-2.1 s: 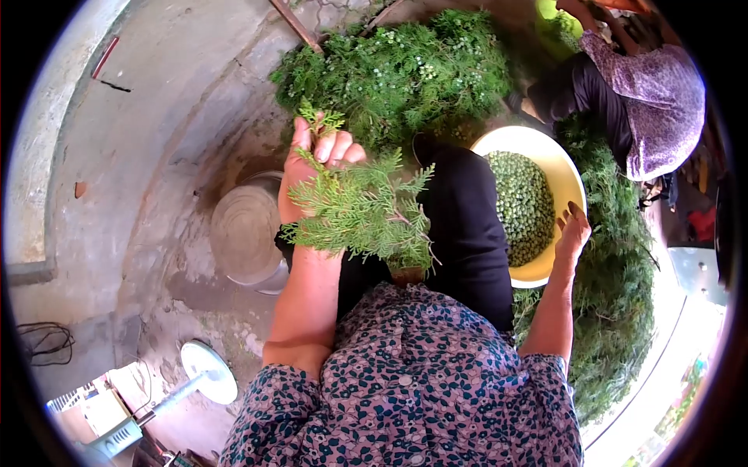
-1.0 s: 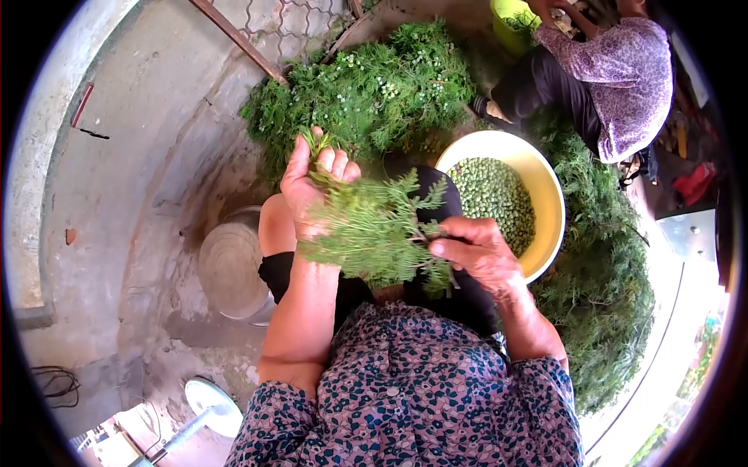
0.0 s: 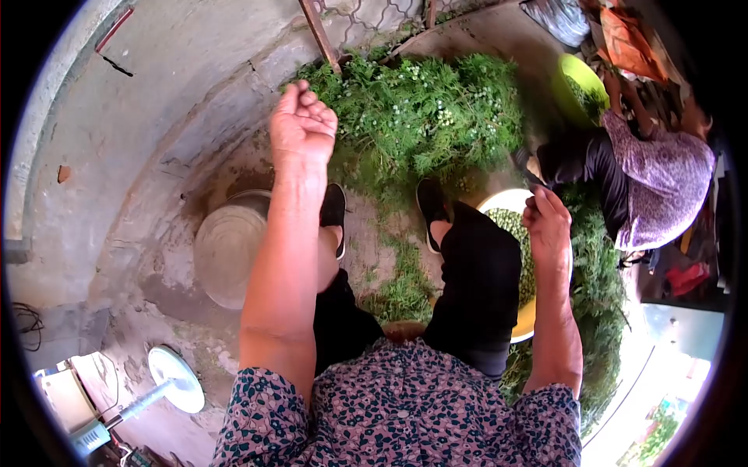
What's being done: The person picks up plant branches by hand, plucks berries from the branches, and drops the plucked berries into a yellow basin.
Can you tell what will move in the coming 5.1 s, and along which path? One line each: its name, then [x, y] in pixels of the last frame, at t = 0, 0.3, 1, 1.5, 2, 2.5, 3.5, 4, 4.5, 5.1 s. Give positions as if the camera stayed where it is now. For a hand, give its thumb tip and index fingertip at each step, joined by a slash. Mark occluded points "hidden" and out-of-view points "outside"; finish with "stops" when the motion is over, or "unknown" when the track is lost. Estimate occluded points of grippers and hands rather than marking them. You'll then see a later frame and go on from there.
green cypress branch: hidden hidden hidden [360, 82] [335, 58] [319, 80] [365, 75] stops
handful of green berries: hidden hidden hidden hidden hidden hidden hidden [400, 76] [425, 63] [408, 80]
left hand: [294, 85]/[305, 88] [416, 180]/[413, 174] [357, 162]/[360, 151] [353, 146]/[355, 142] [322, 77]/[333, 85] [329, 78]/[330, 67] [384, 79]/[373, 68] [390, 81]/[382, 68] [382, 88]/[377, 73] [388, 82]/[378, 70]
right hand: [541, 190]/[532, 186] [442, 128]/[437, 128] [366, 104]/[369, 101] [374, 99]/[373, 96] [358, 71]/[355, 66] [373, 121]/[369, 116] [393, 92]/[399, 81] [398, 85]/[403, 71] [434, 60]/[425, 61] [406, 85]/[408, 71]

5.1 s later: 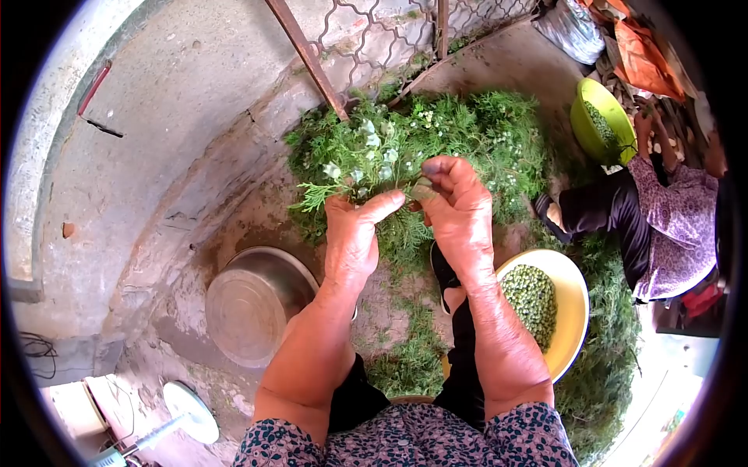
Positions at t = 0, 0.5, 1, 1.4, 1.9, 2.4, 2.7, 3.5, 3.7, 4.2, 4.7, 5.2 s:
green cypress branch: [372, 177] [371, 179] [379, 184] [381, 186] [380, 191] [384, 195] [372, 187] [371, 188] [375, 197] [367, 187] [383, 190] [368, 177]
handful of green berries: [425, 182] [433, 181] [441, 181] hidden hidden hidden [468, 167] [460, 174] [458, 176] [452, 180] [458, 177] [462, 175]
left hand: [399, 193]/[386, 170] [394, 190]/[382, 172] [405, 189]/[396, 176] [399, 205]/[392, 186] [405, 206]/[389, 177] [415, 208]/[404, 183] [403, 197]/[390, 180] [405, 199]/[390, 181] [409, 210]/[396, 191] [397, 204]/[388, 187] [403, 206]/[396, 192] [387, 187]/[380, 178]
right hand: [422, 189]/[425, 168] [441, 177]/[437, 172] [424, 188]/[430, 171] [468, 159]/[467, 157] [441, 177]/[431, 185] [446, 168]/[445, 163] [476, 155]/[468, 146] [437, 179]/[434, 173] [401, 208]/[407, 185] [468, 159]/[457, 161] [443, 166]/[431, 177] [446, 169]/[445, 164]

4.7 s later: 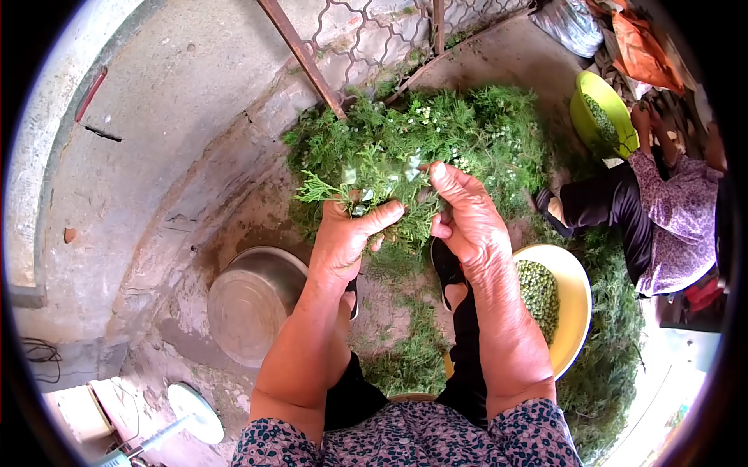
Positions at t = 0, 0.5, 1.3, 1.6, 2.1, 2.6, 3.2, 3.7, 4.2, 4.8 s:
green cypress branch: [376, 189] [362, 176] [368, 190] [370, 190] [375, 193] [375, 193] [369, 194] [378, 201] [379, 190] [401, 248]
handful of green berries: [452, 175] [457, 172] [450, 170] [449, 177] [468, 167] [455, 175] [448, 184] [476, 183] [496, 182] [566, 299]
left hand: [397, 206]/[390, 191] [380, 186]/[373, 177] [396, 198]/[387, 191] [395, 198]/[392, 193] [390, 201]/[381, 191] [392, 198]/[383, 191] [393, 193]/[389, 186] [401, 208]/[395, 195] [405, 206]/[400, 200] [415, 258]/[405, 248]
right hand: [436, 164]/[426, 175] [440, 166]/[440, 162] [433, 177]/[435, 151] [420, 178]/[422, 164] [475, 152]/[474, 149] [432, 176]/[429, 171] [456, 162]/[449, 164] [417, 193]/[409, 188] [502, 166]/[499, 162] [584, 293]/[570, 283]

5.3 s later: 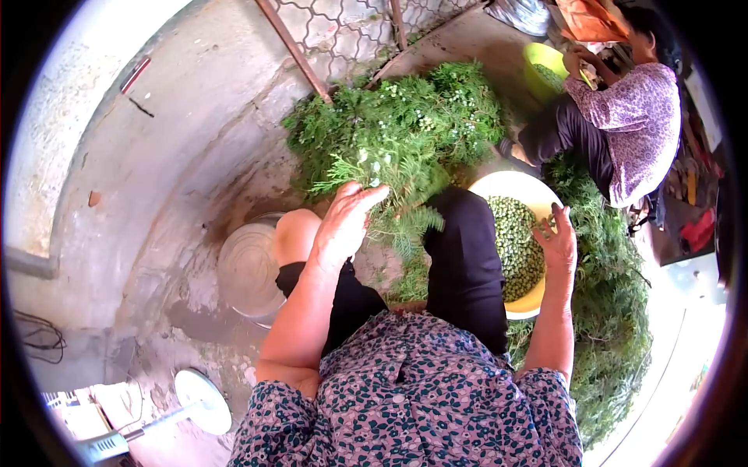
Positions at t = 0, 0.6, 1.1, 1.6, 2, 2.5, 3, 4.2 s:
green cypress branch: [386, 187] [392, 212] [401, 214] [405, 220] [413, 231] [411, 236] [418, 240] [419, 240]
left hand: [366, 205]/[383, 188] [396, 218]/[396, 216] [403, 218]/[405, 215] [420, 229]/[418, 230] [420, 231]/[416, 235] [412, 233]/[407, 237] [419, 239]/[408, 243] [409, 230]/[409, 226]
right hand: [567, 209]/[556, 206] [487, 220]/[485, 205] [429, 241]/[427, 224] [424, 224]/[428, 207] [432, 220]/[437, 216] [456, 211]/[456, 201] [434, 220]/[433, 220] [456, 205]/[451, 205]

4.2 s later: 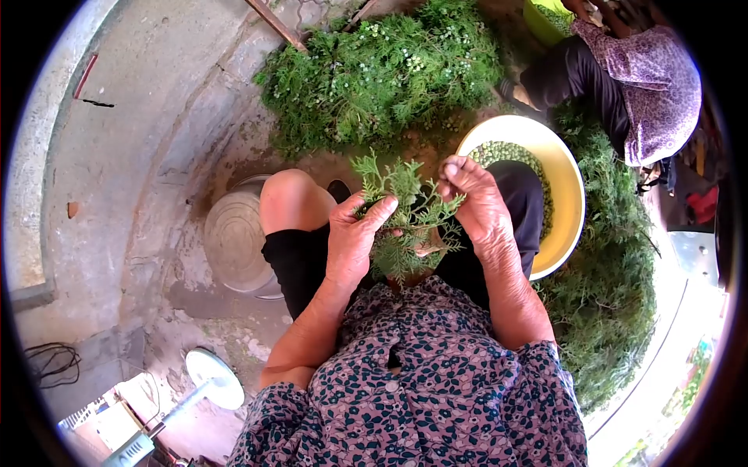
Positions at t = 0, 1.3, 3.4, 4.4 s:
left hand: [394, 202]/[394, 195] [392, 197]/[389, 188] [257, 167]/[262, 157] [384, 109]/[377, 108]
right hand: [453, 166]/[447, 165] [429, 193]/[427, 180] [623, 267]/[625, 265] [378, 117]/[380, 114]

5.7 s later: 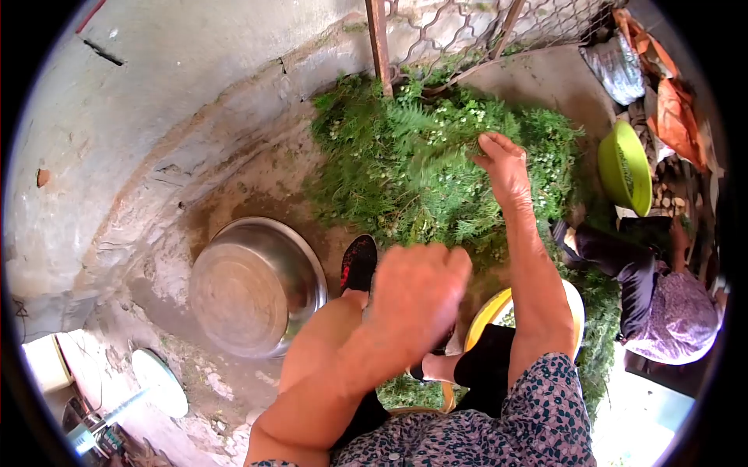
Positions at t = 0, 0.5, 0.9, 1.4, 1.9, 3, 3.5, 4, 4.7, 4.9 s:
green cypress branch: [442, 146] [475, 248] [495, 236] [501, 249] [516, 254] [510, 242] [506, 243] [520, 259] [490, 207] [518, 237]
handful of green berries: hidden hidden hidden hidden hidden [535, 227] [575, 230] hidden hidden hidden
left hand: [451, 279]/[450, 274] [476, 271]/[465, 219] [492, 263]/[493, 246] [500, 257]/[496, 237] [514, 254]/[509, 251] [534, 246]/[525, 236] [515, 245]/[508, 248] [525, 255]/[528, 240] [511, 224]/[527, 234] [493, 235]/[511, 246]
right hand: [482, 138]/[479, 136] [496, 274]/[495, 248] [514, 252]/[530, 194] [530, 244]/[544, 201] [526, 255]/[545, 214] [528, 242]/[534, 214] [588, 229]/[585, 214] [572, 232]/[565, 223] [494, 243]/[464, 270] [509, 235]/[498, 253]

